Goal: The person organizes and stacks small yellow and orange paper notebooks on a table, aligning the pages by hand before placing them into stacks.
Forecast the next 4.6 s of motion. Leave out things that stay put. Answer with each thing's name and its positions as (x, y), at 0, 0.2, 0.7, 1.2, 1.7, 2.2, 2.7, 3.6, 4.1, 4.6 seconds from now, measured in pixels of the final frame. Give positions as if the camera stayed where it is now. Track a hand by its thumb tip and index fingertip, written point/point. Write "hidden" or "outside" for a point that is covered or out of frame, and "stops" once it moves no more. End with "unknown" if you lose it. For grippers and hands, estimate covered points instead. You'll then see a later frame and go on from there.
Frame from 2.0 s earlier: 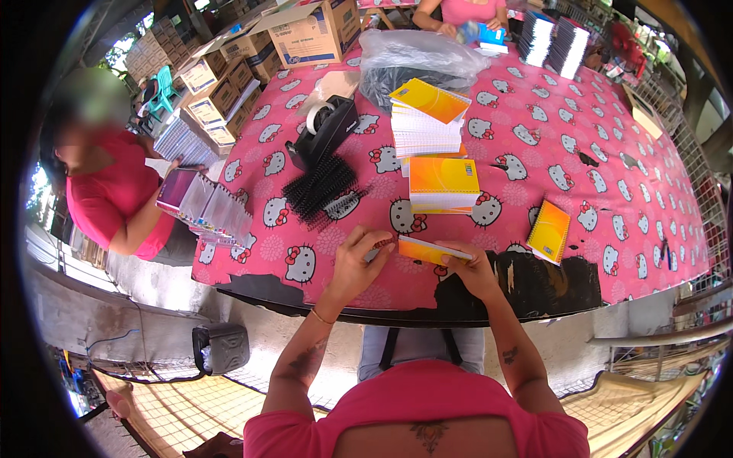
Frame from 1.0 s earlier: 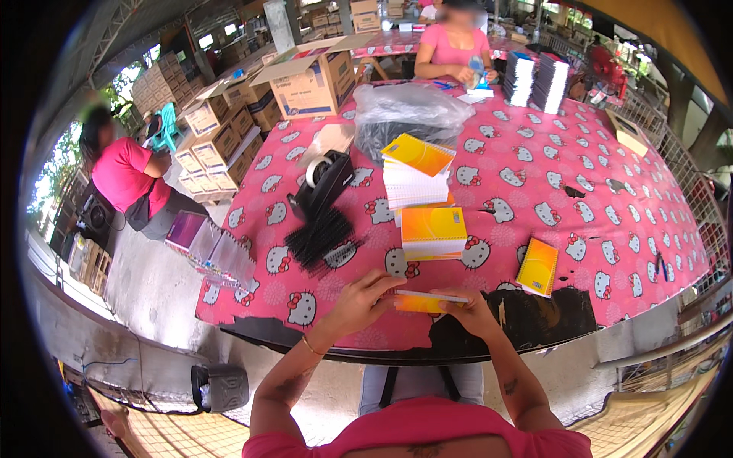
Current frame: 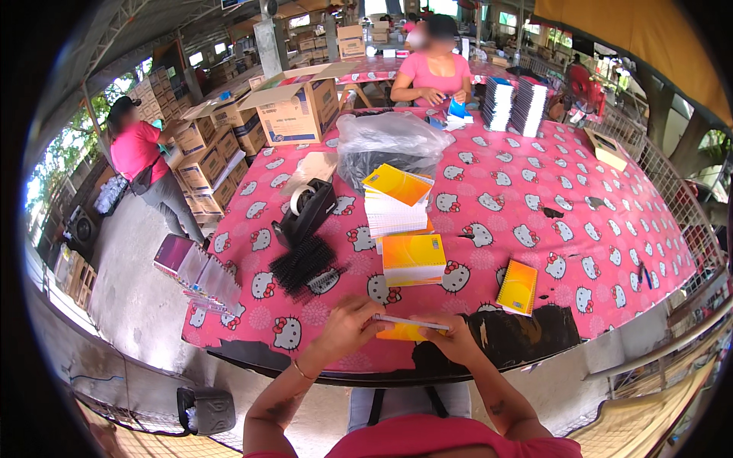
yellow-orange notebook: (407, 330) (409, 329) (399, 332) (405, 325) (406, 330) (395, 338) (409, 334) (395, 319) (386, 320) (383, 324)
black spiral coil: (373, 317) (372, 319) (362, 320) hidden hidden hidden hidden (400, 309) (383, 313) (376, 315)
left hand: (386, 324)/(382, 313) (385, 327)/(384, 317) (378, 335)/(377, 320) (390, 334)/(370, 299) (398, 323)/(369, 285) (380, 327)/(376, 323) (397, 330)/(380, 300) (426, 364)/(409, 325) (415, 364)/(400, 326) (423, 362)/(409, 322)
right hand: (421, 330)/(413, 318) (423, 330)/(414, 319) (416, 332)/(407, 320) (405, 327)/(399, 313) (403, 331)/(397, 319) (407, 337)/(399, 326) (413, 336)/(409, 324) (416, 322)/(410, 312) (402, 331)/(398, 323) (403, 330)/(395, 323)

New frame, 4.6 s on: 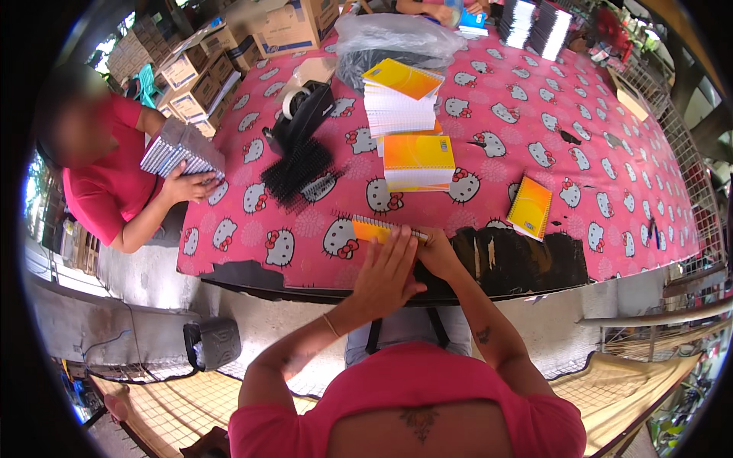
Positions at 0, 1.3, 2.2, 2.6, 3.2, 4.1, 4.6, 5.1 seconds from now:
yellow-orange notebook: (384, 232) (423, 241) (533, 207) stops
yellow-orange notebook: (418, 152) (418, 152) (432, 158) (421, 229) (414, 229) (410, 236) (413, 229) (427, 230)
black spiral coil: hidden hidden hidden (327, 179) (324, 194) (371, 219) (370, 208) hidden
left hand: (426, 279)/(413, 231) (412, 240)/(418, 226) (413, 166)/(420, 151) (340, 178)/(336, 169) (359, 212)/(362, 202) (382, 226)/(379, 197) (381, 221)/(380, 196) (407, 257)/(392, 211)
right hand: (405, 241)/(397, 232) (427, 231)/(437, 220) (452, 207)/(481, 167) (437, 238)/(438, 217) (428, 237)/(419, 221) (426, 239)/(417, 224) (429, 232)/(420, 215) (430, 230)/(422, 210)

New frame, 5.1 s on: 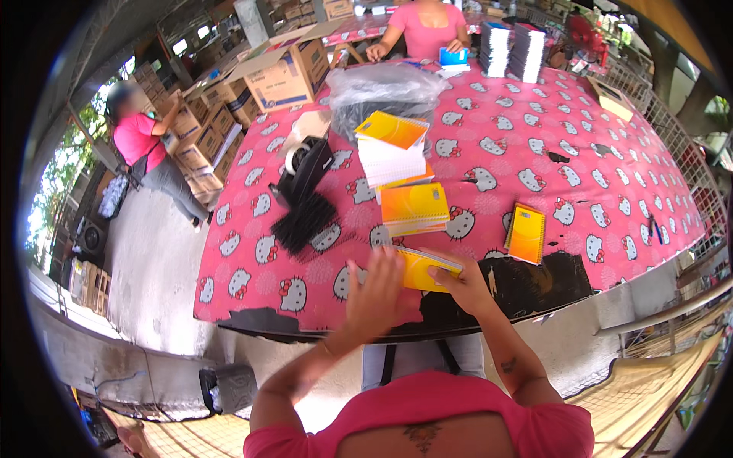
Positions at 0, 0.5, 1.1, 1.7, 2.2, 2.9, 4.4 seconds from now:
yellow-orange notebook: (427, 270) (419, 274) (418, 275) (400, 273) (427, 280) (466, 259) (527, 225)
yellow-orange notebook: (413, 203) (413, 203) (413, 203) (413, 203) (413, 203) (413, 203) (418, 268)
black spiral coil: hidden hidden (362, 263) (390, 262) hidden hidden hidden
left hand: (412, 296)/(394, 256) (428, 301)/(403, 255) (429, 293)/(413, 253) (441, 318)/(428, 274) (424, 277)/(424, 266) (451, 253)/(458, 239) (366, 260)/(364, 253)
right hand: (430, 270)/(421, 252) (414, 278)/(405, 262) (419, 280)/(411, 270) (416, 283)/(410, 270) (431, 281)/(426, 265) (457, 268)/(454, 244) (430, 274)/(423, 262)

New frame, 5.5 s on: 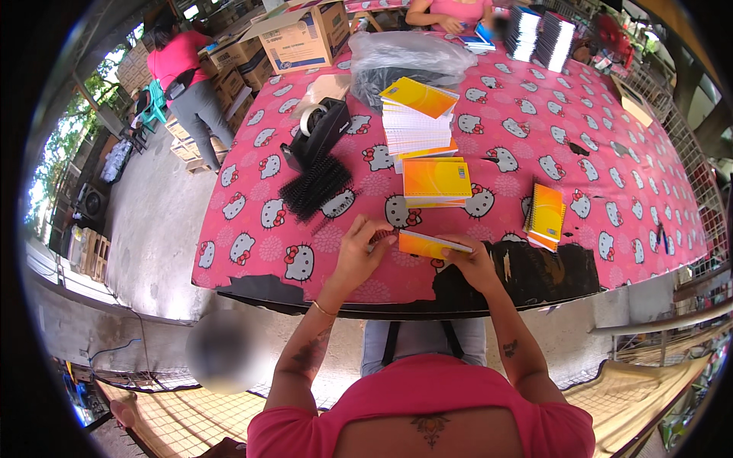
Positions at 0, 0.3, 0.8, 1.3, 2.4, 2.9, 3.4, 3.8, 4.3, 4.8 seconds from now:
yellow-orange notebook: (432, 245) (433, 248) (442, 239) (443, 249) (441, 248) (441, 238) (437, 247) (445, 248) (451, 255) (548, 219)
black spiral coil: (384, 234) (393, 231) (396, 211) hidden hidden (375, 228) (388, 236) hidden hidden hidden
left hand: (393, 235)/(390, 225) (403, 242)/(401, 215) (431, 285)/(417, 243) (432, 251)/(414, 208) (443, 251)/(418, 196) (455, 257)/(439, 210) (451, 278)/(443, 233) (441, 248)/(443, 234) (442, 252)/(445, 240) (433, 195)/(442, 179)
right hand: (444, 252)/(437, 239) (444, 253)/(438, 240) (448, 242)/(443, 226) (446, 250)/(442, 235) (437, 248)/(431, 230) (436, 247)/(429, 230) (432, 252)/(427, 239) (447, 251)/(443, 237) (458, 246)/(461, 237) (555, 214)/(571, 194)

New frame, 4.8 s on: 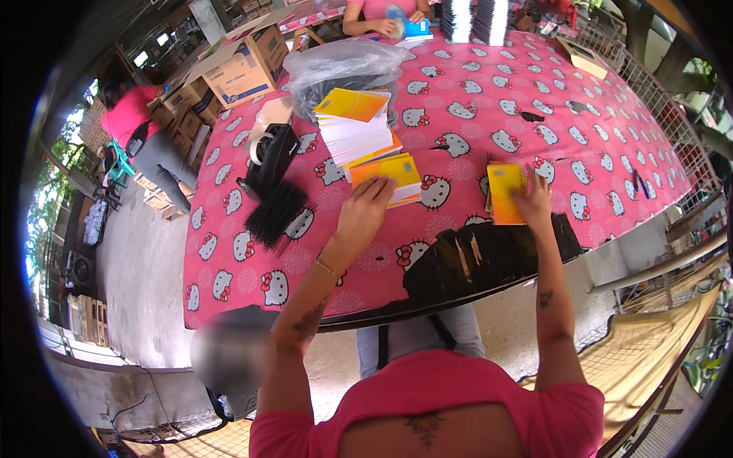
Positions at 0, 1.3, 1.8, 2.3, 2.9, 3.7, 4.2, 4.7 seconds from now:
yellow-orange notebook: (386, 176) (393, 246) (392, 249) (390, 249) (392, 238) (394, 245) (396, 247) (401, 236)
black spiral coil: hidden (342, 250) (347, 247) (353, 244) (350, 224) (370, 227) stops
left hand: (381, 199)/(386, 181) (348, 252)/(345, 242) (354, 254)/(355, 238) (360, 252)/(358, 233) (393, 264)/(367, 227) (370, 231)/(369, 226) (370, 224)/(367, 227) (395, 242)/(363, 195)
right hand: (513, 187)/(525, 163) (407, 251)/(397, 238) (407, 251)/(397, 240) (406, 250)/(395, 239) (403, 235)/(396, 216) (409, 242)/(399, 228) (410, 241)/(397, 221) (406, 237)/(397, 218)

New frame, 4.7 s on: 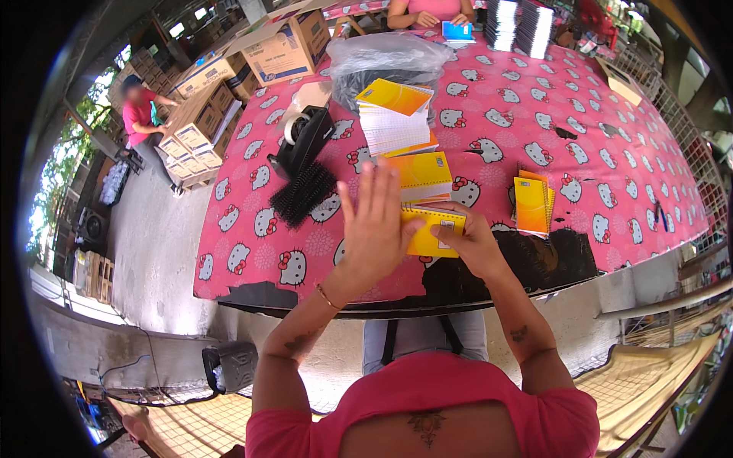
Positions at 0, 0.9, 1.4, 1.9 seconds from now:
yellow-orange notebook: (429, 231) (403, 233) (402, 235) (430, 242)
left hand: (422, 237)/(397, 186) (443, 284)/(424, 241) (445, 282)/(429, 240) (428, 241)/(427, 228)
right hand: (434, 233)/(427, 213) (419, 240)/(413, 233) (418, 243)/(412, 235) (445, 239)/(437, 228)

